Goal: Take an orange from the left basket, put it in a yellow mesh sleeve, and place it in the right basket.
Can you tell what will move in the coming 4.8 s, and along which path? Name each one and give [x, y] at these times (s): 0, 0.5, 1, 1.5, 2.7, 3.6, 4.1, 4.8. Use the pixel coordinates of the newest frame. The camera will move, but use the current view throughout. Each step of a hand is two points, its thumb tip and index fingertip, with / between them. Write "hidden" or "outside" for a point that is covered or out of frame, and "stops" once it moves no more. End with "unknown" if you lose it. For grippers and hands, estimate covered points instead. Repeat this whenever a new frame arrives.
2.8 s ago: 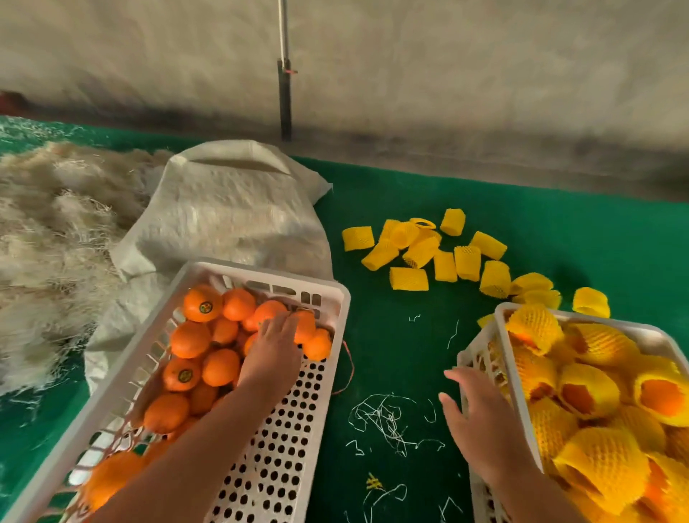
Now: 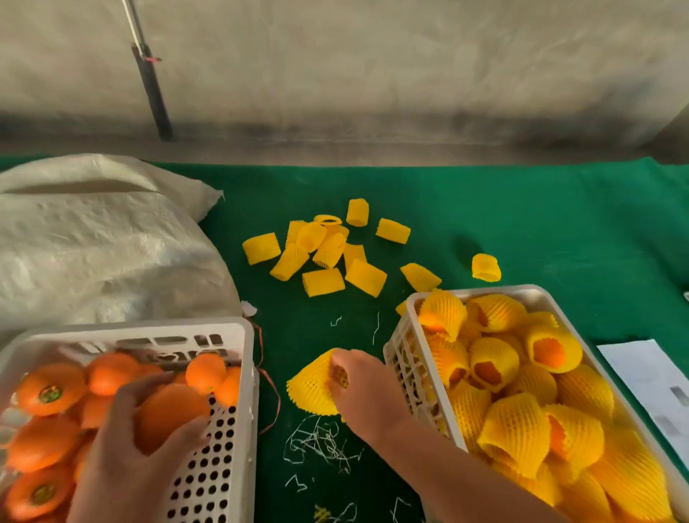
orange: hidden [349, 506] [329, 482] [324, 466] [337, 452] [333, 451] [358, 434] [338, 452]
yellow mesh sleeve: hidden [355, 459] [347, 456] [357, 480] [354, 443] [348, 458] [357, 445] [341, 457]

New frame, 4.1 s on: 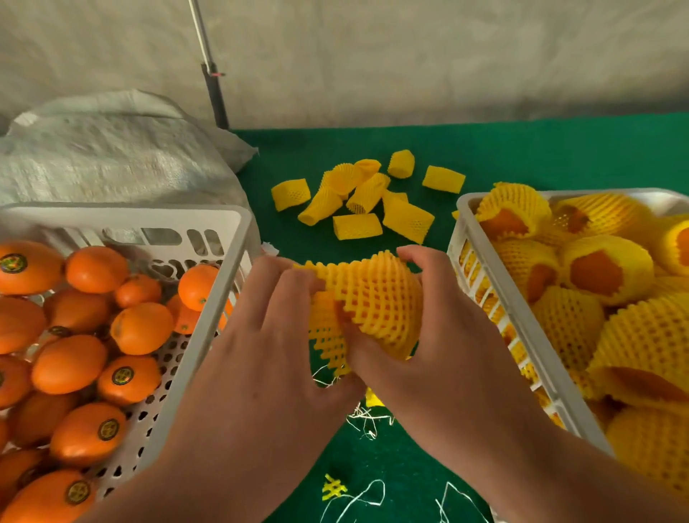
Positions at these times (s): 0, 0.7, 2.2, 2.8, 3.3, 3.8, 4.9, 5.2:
orange: [371, 311] [335, 327] [661, 214] [643, 207] stops
yellow mesh sleeve: [366, 311] [335, 324] [656, 213] [639, 208] stops
orange with sticker: [24, 266] [24, 266] [24, 266] [24, 266] [24, 266] [24, 266] [141, 201] [348, 376]
left hand: [377, 379]/[333, 305] [350, 308]/[334, 277] [346, 383]/[326, 377] [362, 388]/[327, 396] [361, 377]/[328, 382] [164, 252]/[156, 231] [187, 230]/[113, 156] [374, 426]/[363, 343]
right hand: [328, 344]/[383, 248] [297, 431]/[352, 242] [658, 170]/[685, 161] [459, 210]/[456, 200] [383, 313]/[379, 296] [395, 346]/[385, 330] [377, 335]/[381, 347] [412, 344]/[405, 355]

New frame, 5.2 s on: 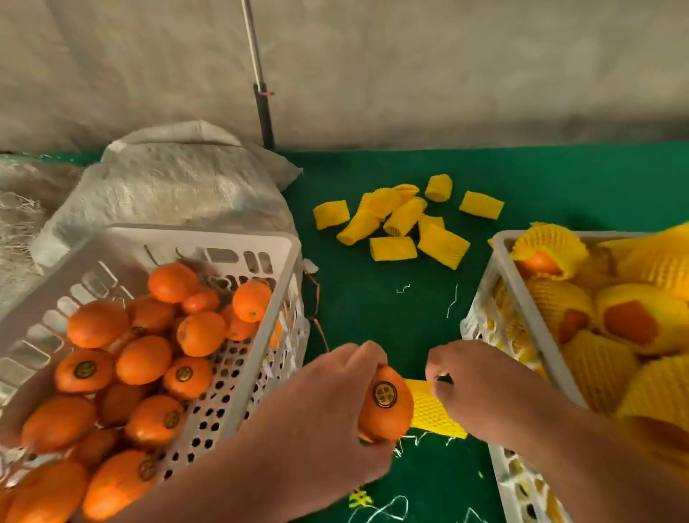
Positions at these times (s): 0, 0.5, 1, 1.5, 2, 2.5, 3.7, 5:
orange with sticker: [384, 403] [343, 460] [356, 443] [383, 447] [380, 410] [318, 310] [363, 350] [365, 336]
yellow mesh sleeve: [433, 410] [425, 411] [403, 352] [401, 359] [401, 353] [381, 333] [390, 306] [376, 325]
left hand: [406, 452]/[400, 376] [317, 480]/[347, 404] [326, 444]/[354, 400] [382, 478]/[417, 388] [400, 466]/[394, 389] [320, 284]/[330, 276] [384, 396]/[377, 326] [392, 384]/[343, 312]
right hand: [443, 376]/[436, 385] [484, 435]/[431, 427] [423, 394]/[391, 351] [405, 358]/[409, 364] [408, 366]/[378, 353] [399, 363]/[381, 358] [389, 355]/[370, 299] [355, 392]/[408, 249]

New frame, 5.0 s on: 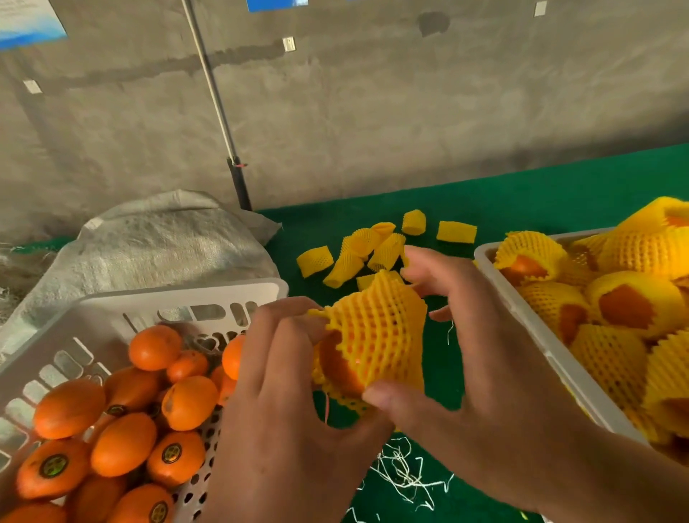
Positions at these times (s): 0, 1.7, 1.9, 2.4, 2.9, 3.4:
orange with sticker: [364, 347] [382, 377] [386, 383] [441, 294] outside outside
yellow mesh sleeve: [375, 340] [382, 376] [384, 383] [443, 296] outside outside
left hand: [402, 398]/[337, 327] [409, 425]/[386, 330] [414, 428]/[389, 329] [387, 473]/[375, 489] [383, 464]/[361, 484] [380, 458]/[379, 464]
right hand: [363, 405]/[392, 249] [363, 471]/[352, 301] [365, 463]/[357, 325] [398, 323]/[433, 252] outside outside

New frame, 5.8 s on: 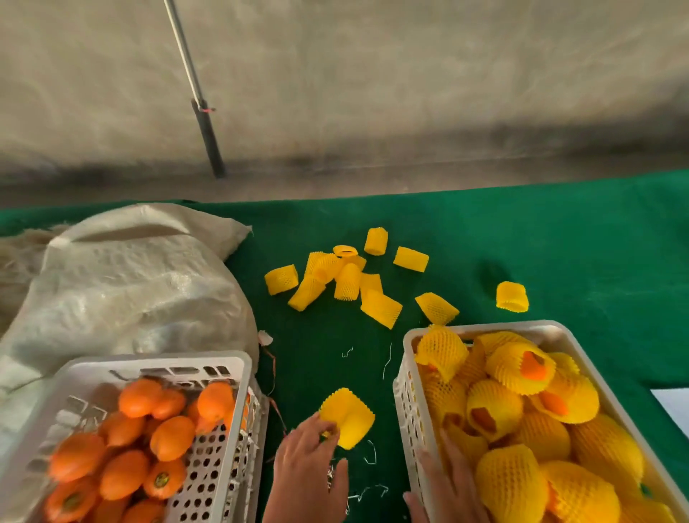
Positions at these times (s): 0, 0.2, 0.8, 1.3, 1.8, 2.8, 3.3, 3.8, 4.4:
orange: [172, 438] [172, 438] [172, 438] [172, 438] [186, 426] outside outside outside outside
yellow mesh sleeve: hidden hidden outside outside [351, 518] [344, 483] [351, 486] [330, 495] [327, 498]

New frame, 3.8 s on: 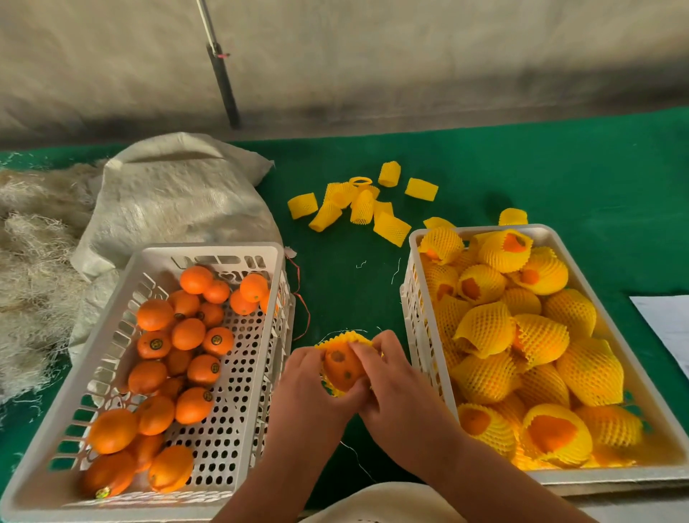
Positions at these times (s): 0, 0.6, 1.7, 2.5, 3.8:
orange: [343, 364] [343, 358] [389, 345] [420, 343] [453, 293]
yellow mesh sleeve: [347, 345] [346, 344] [391, 343] [421, 341] [454, 293]
left hand: [371, 378]/[341, 365] [372, 369]/[339, 342] [379, 392]/[368, 346] [414, 351]/[405, 326] [312, 412]/[315, 396]
right hand: [344, 391]/[349, 344] [346, 388]/[343, 339] [368, 355]/[407, 300] [410, 374]/[428, 307] [444, 314]/[459, 273]

